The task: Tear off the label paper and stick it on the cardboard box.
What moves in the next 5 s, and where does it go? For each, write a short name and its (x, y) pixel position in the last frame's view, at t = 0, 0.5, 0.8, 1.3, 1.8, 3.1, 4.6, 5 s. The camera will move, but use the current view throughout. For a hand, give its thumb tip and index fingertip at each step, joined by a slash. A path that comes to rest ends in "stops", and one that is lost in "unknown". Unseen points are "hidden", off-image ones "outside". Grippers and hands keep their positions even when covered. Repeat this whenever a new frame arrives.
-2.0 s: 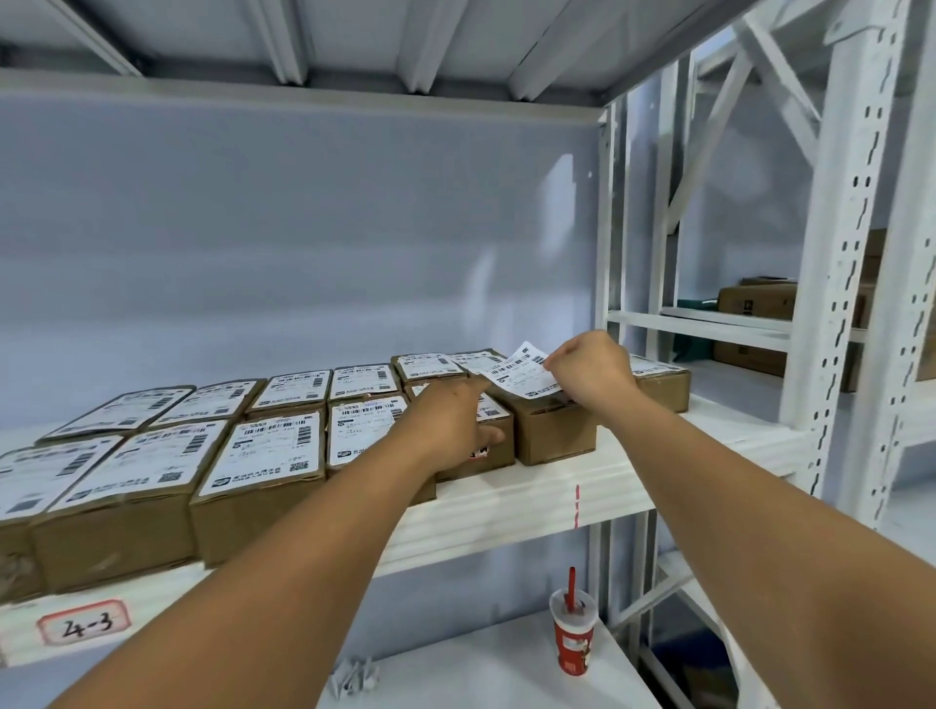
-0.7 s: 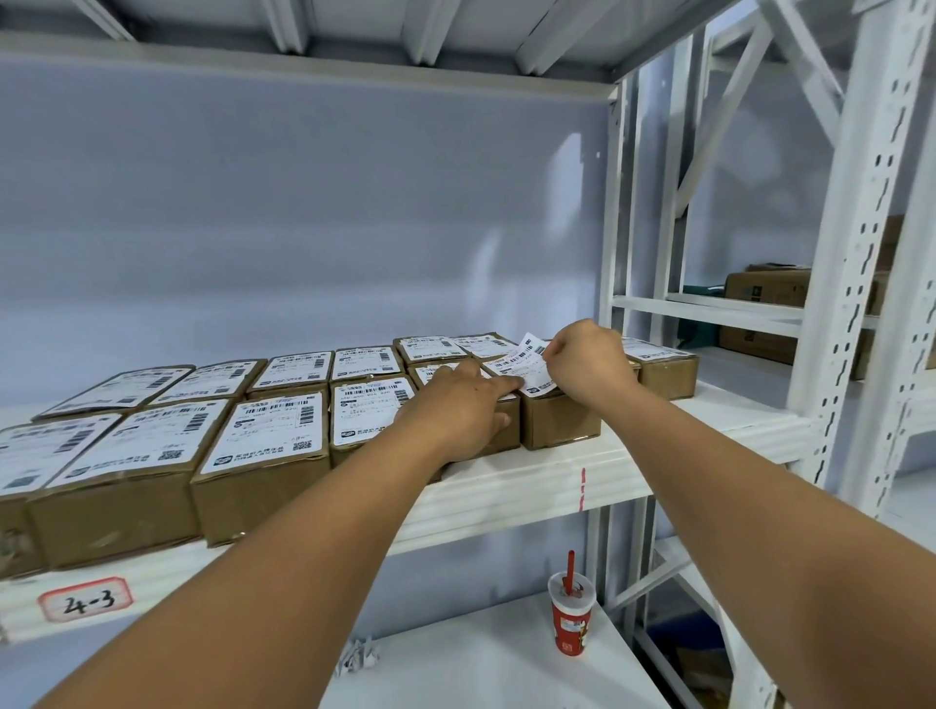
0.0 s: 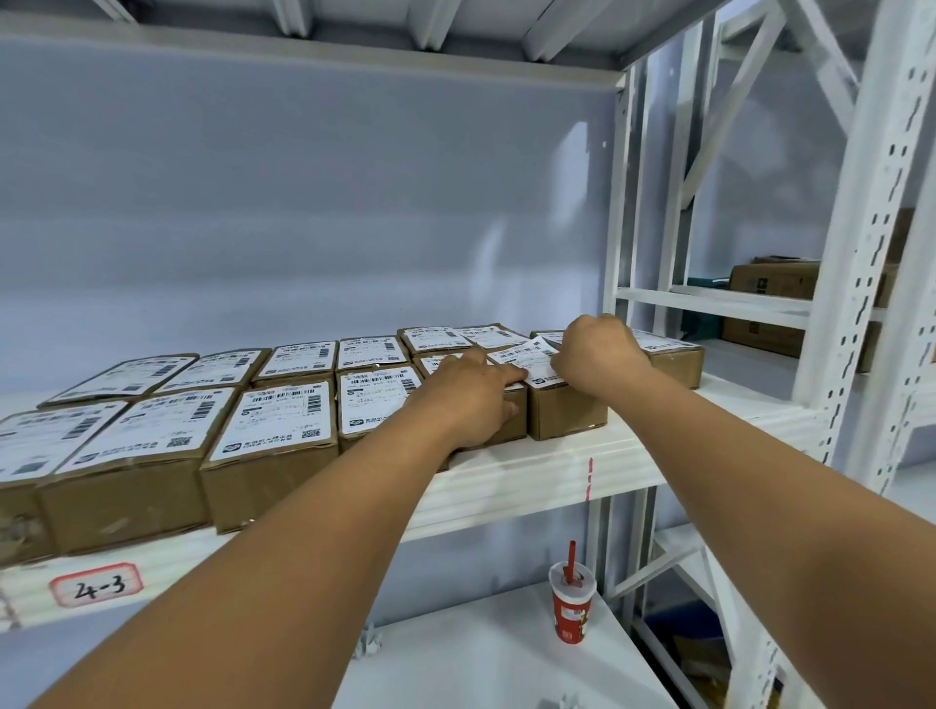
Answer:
small labeled cardboard box: (550, 338) (550, 338) (550, 338) (550, 338) (575, 344) (572, 346) (531, 330) (540, 312)
left hand: (516, 398)/(528, 360) (516, 399)/(531, 361) (516, 398)/(529, 363) (517, 399)/(524, 363) (526, 395)/(524, 362) (523, 370)/(517, 365) stops
right hand: (571, 353)/(573, 350) (536, 351)/(510, 357) (527, 354)/(527, 368) (577, 323)/(561, 329) (614, 366)/(591, 352) (606, 375)/(594, 341) (532, 335)/(547, 327) (546, 313)/(569, 301)

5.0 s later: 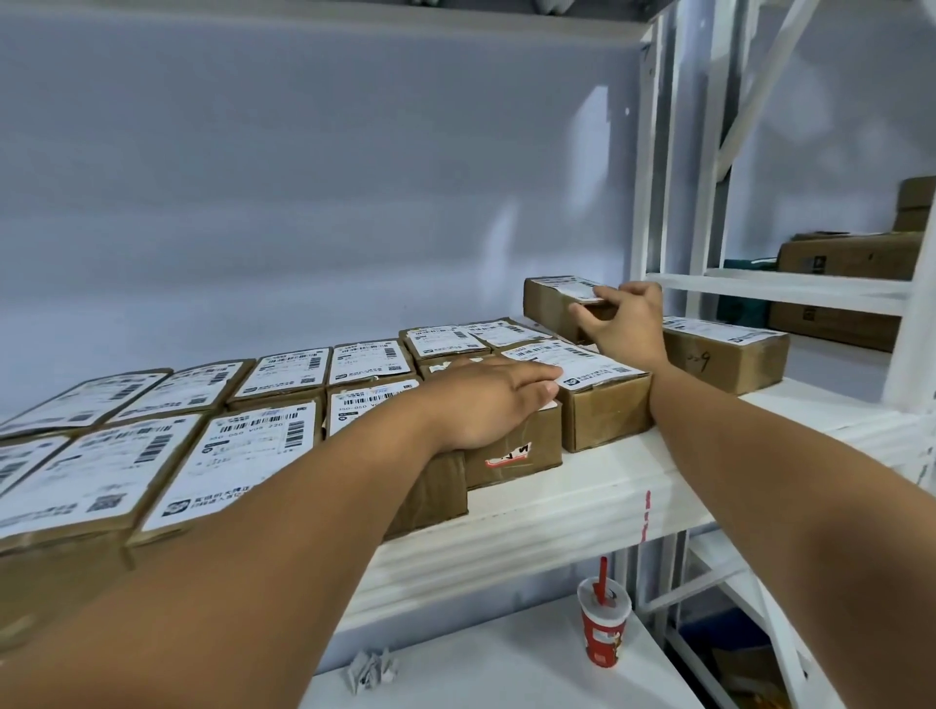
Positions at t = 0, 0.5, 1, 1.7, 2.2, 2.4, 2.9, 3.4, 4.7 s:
small labeled cardboard box: (566, 306) (555, 326) (564, 326) stops
small labeled cardboard box: (720, 352) (720, 352) (720, 352) (704, 351) (725, 346) (717, 325) (645, 373) (653, 382) (653, 382)
small labeled cardboard box: (20, 465) (20, 465) (20, 465) (20, 465) (20, 465) (20, 465) (20, 465) (20, 465) outside
small labeled cardboard box: (234, 465) (234, 465) (234, 465) (234, 465) (234, 465) (234, 465) (234, 465) (243, 528) (233, 459)
small labeled cardboard box: (395, 462) (395, 462) (395, 462) hidden hidden hidden hidden (381, 446) (368, 426)
left hand: (556, 378)/(568, 366) (556, 378)/(566, 366) (555, 376)/(557, 356) (568, 407)/(565, 363) (568, 404)/(567, 366) (568, 405)/(568, 369) (566, 338)/(532, 337) (326, 463)/(291, 428) (134, 529)/(116, 436)
right hand: (573, 306)/(598, 291) (568, 349)/(575, 324) (628, 309)/(624, 289) (703, 356)/(747, 311) (711, 351)/(769, 320) (707, 349)/(767, 312) (637, 355)/(652, 344) (330, 456)/(350, 386) (221, 462)/(287, 392)

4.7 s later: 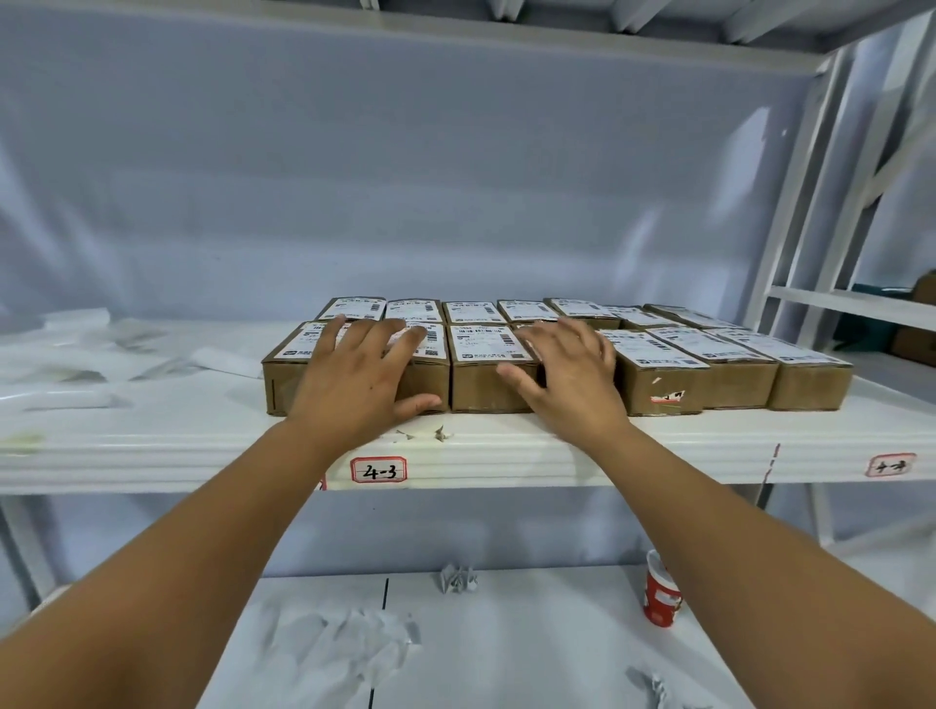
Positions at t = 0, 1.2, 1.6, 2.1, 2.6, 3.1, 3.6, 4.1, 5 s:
small labeled cardboard box: (297, 365) (321, 364) (321, 364) (321, 364) (321, 364) (321, 364) (333, 360) stops
labeled cardboard box with red sticker: (654, 370) (630, 357) stops
left hand: (440, 394)/(408, 340) (447, 402)/(459, 351) (443, 413)/(470, 380) (443, 396)/(431, 338) (430, 393)/(431, 342) (410, 355)/(345, 312) (403, 371)/(373, 333) (362, 331)/(300, 313) (390, 366)/(364, 327)
right hand: (496, 363)/(513, 330) (606, 343)/(597, 345) (604, 348)/(596, 349) (651, 351)/(695, 322) (633, 364)/(683, 336) (620, 368)/(618, 332) (574, 371)/(575, 338) (566, 373)/(586, 330) (570, 369)/(582, 340)

